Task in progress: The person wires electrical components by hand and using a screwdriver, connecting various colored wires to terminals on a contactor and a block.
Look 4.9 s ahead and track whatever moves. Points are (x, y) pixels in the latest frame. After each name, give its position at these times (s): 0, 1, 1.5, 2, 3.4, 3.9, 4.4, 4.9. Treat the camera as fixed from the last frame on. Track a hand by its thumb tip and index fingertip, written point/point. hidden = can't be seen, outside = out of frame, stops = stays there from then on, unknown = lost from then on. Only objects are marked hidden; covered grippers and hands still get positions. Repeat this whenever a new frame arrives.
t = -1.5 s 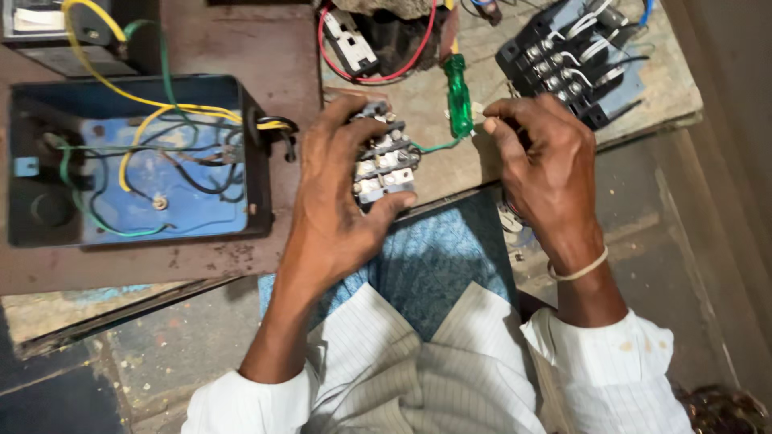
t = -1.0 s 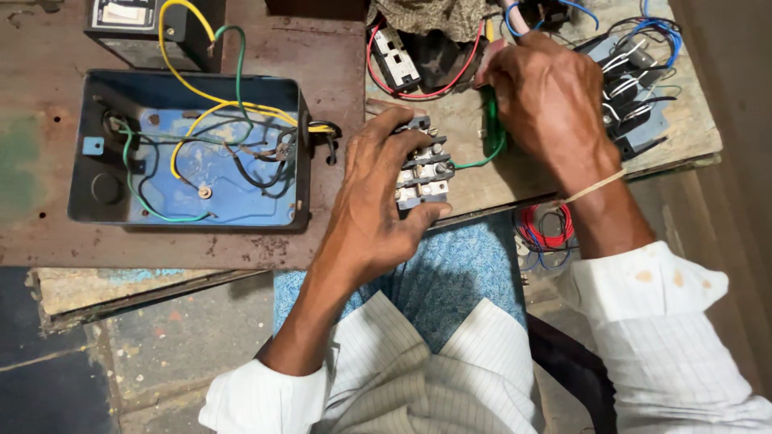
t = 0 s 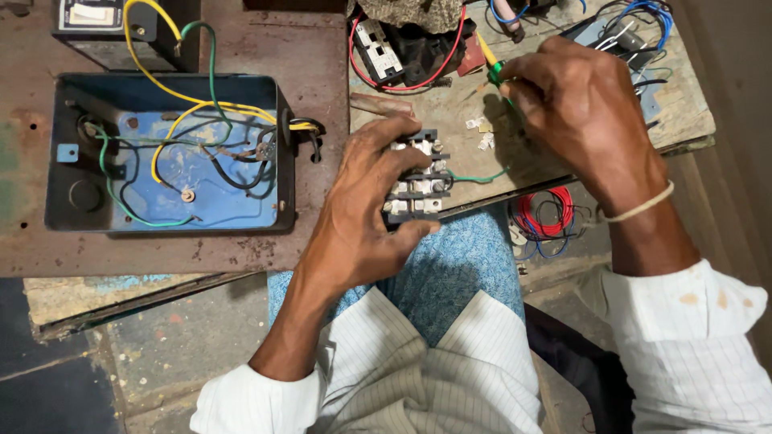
black and white contactor with short green wire: (415, 178) (421, 180) (423, 180) (422, 176) (415, 173) (423, 193) (421, 190) (418, 177)
green-handled screwdriver with yellow shaft: (497, 72) (499, 72) (499, 72) (486, 72) (486, 81) (482, 38) (482, 38) (488, 75)
left hand: (431, 229)/(424, 164) (442, 222)/(419, 158) (442, 222)/(421, 155) (442, 218)/(418, 151) (436, 218)/(424, 146) (439, 241)/(436, 174) (439, 239)/(434, 174) (433, 226)/(427, 159)
right hand: (512, 74)/(510, 72) (547, 159)/(559, 130) (548, 143)/(566, 118) (500, 151)/(509, 116) (502, 121)/(507, 94) (456, 56)/outside (446, 19)/outside (497, 79)/(500, 62)

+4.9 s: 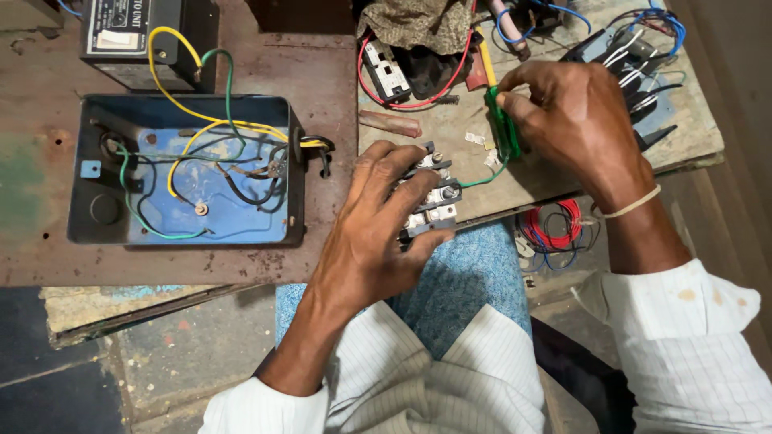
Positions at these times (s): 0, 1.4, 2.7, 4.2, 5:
black and white contactor with short green wire: (427, 193) (324, 106) (470, 176) (479, 206) (479, 206)
green-handled screwdriver with yellow shaft: (495, 94) (547, 76) stops
flat reddish-brown strip: (390, 123) (391, 111) (496, 167) stops
red wire: (419, 106) (419, 106) (419, 106) outside (482, 99)
crumpled brown patterned rag: (417, 23) (417, 23) (417, 23) outside outside
left hand: (443, 240)/(434, 176) (336, 91)/(258, 53) (464, 211)/(475, 119) (387, 59)/outside (459, 78)/outside
right hand: (504, 98)/(507, 81) (408, 124)/(411, 98) (552, 153)/(534, 138) (511, 66)/(501, 47) (533, 60)/(530, 66)

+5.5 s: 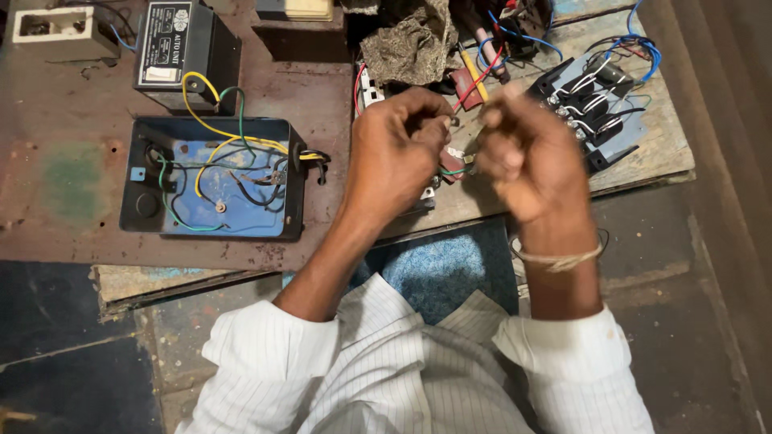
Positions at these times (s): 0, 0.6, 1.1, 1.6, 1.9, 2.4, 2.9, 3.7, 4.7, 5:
black and white contactor with short green wire: (425, 193) (425, 193) (425, 193) (425, 193) (425, 193) (425, 193) (425, 193) (396, 175) (406, 182) (407, 185)
red wire: (468, 93) (444, 122) (437, 123) (440, 106) (435, 112) (434, 120) (429, 130) (408, 142) stops
small metal terminal screw with clamp plate: hidden (479, 125) (462, 126) (438, 136) (431, 140) (436, 147) (437, 160) (445, 175) (441, 201) (440, 203)
left hand: (439, 124)/(450, 118) (426, 131)/(433, 122) (424, 149)/(427, 139) (421, 149)/(422, 141) (418, 149)/(417, 141) (427, 158)/(426, 141) (426, 166)/(424, 151) (424, 181)/(422, 161) (431, 223)/(427, 173) (433, 225)/(426, 175)
right hand: (515, 91)/(506, 107) (490, 127)/(473, 109) (462, 129)/(458, 113) (442, 138)/(444, 121) (433, 143)/(433, 127) (444, 144)/(444, 124) (448, 157)/(442, 153) (454, 172)/(451, 172) (447, 197)/(452, 204) (446, 199)/(453, 199)

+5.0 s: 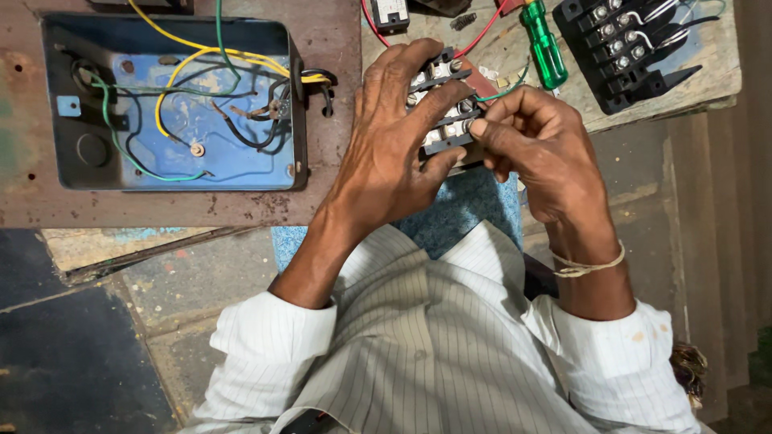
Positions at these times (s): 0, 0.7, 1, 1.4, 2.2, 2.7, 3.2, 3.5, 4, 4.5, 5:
black and white contactor with short green wire: (443, 104) (443, 100) (445, 95) (450, 97) (456, 106) (481, 143) (481, 143) (458, 124) (454, 99) stops
green-handled screwdriver with yellow shaft: (532, 13) (532, 13) (532, 13) (532, 13) (594, 8) outside outside outside (669, 1) (664, 13) (655, 22)
left hand: (456, 158)/(466, 85) (449, 152)/(467, 79) (452, 148)/(471, 74) (456, 150)/(471, 76) (472, 110)/(463, 45) (518, 54)/outside (544, 49)/(583, 8) (464, 115)/(478, 62) (475, 135)/(482, 87) (476, 135)/(487, 87) (476, 134)/(485, 94)
right hand: (479, 122)/(488, 123) (477, 116)/(486, 127) (475, 110)/(498, 131) (519, 88)/(521, 114) (606, 44)/(626, 34) outside (574, 16)/(589, 15) (612, 33)/(619, 16) (582, 33)/(591, 25) (578, 41)/(591, 23) (572, 34)/(581, 35)

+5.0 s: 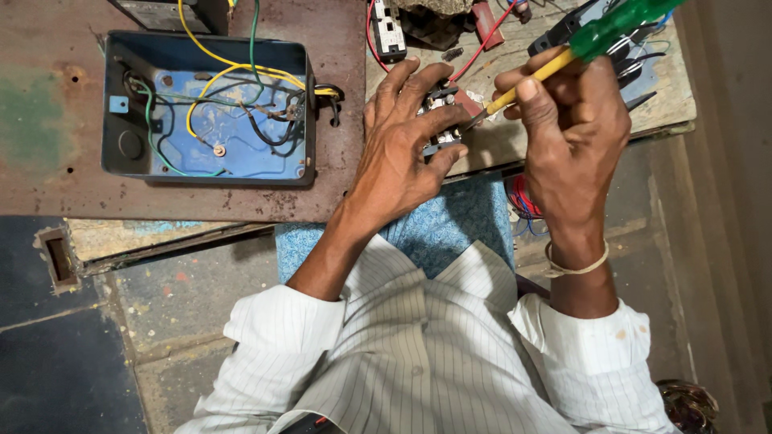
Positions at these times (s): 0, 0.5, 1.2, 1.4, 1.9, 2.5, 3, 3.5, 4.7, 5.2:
black and white contactor with short green wire: (440, 119) (443, 121) (443, 121) (440, 115) (443, 115) (462, 124) (466, 118) (465, 118) hidden (468, 121)
green-handled screwdriver with yellow shaft: (579, 48) (545, 69) (548, 80) (553, 65) (565, 78) (544, 83) (537, 76) (534, 75) (547, 85) (534, 82)
left hand: (462, 159)/(467, 125) (461, 158)/(467, 124) (458, 158)/(467, 113) (458, 155)/(462, 90) (459, 158)/(455, 78) (474, 149)/(478, 99) (458, 129)/(486, 94) (468, 118)/(485, 96) (473, 126)/(481, 117) (462, 126)/(484, 105)
right hand: (526, 65)/(534, 69) (494, 98)/(510, 62) (493, 98)/(513, 59) (489, 82)/(516, 71) (498, 91)/(517, 78) (491, 95)/(511, 90) (491, 88)/(499, 78) (485, 82)/(515, 70) (503, 108)/(515, 81) (489, 92)/(519, 86)

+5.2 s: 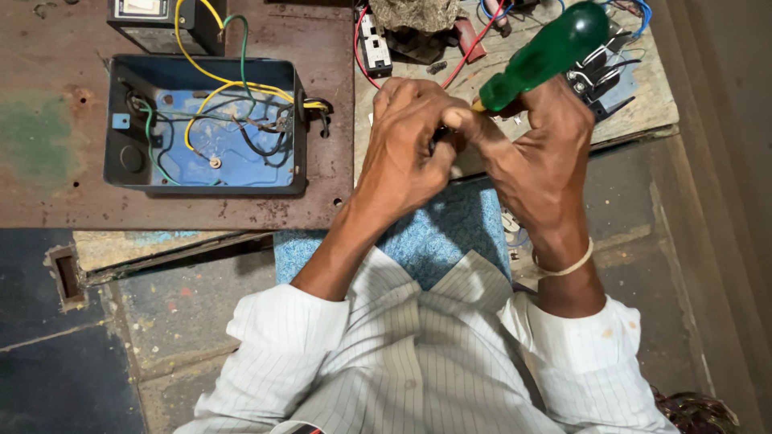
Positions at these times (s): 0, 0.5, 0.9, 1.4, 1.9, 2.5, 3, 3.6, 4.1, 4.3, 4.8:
black and white contactor with short green wire: (439, 135) (436, 134) (434, 134) (432, 133) (428, 130) (429, 128) (428, 109) (454, 113) (436, 110) (453, 110) (434, 109)
green-handled screwdriver with yellow shaft: (491, 96) (489, 100) (486, 97) (524, 68) (550, 43) (509, 60) (502, 56) (493, 54) (486, 61) (495, 62) (488, 62)
left hand: (440, 141)/(458, 121) (442, 140)/(455, 126) (449, 134)/(452, 129) (437, 117)/(448, 89) (404, 136)/(444, 105) (405, 136)/(446, 105) (445, 115)/(456, 78) (450, 105)/(458, 97) (440, 113)/(457, 86) (453, 105)/(459, 98) (440, 114)/(456, 95)
right hand: (454, 108)/(483, 102) (455, 114)/(464, 91) (464, 121)/(465, 103) (473, 89)/(475, 89) (499, 56)/(498, 52) (470, 76)/(476, 73) (450, 76)/(494, 64) (463, 87)/(470, 69) (452, 71)/(475, 65) (463, 88)/(468, 69) (447, 73)/(482, 71)

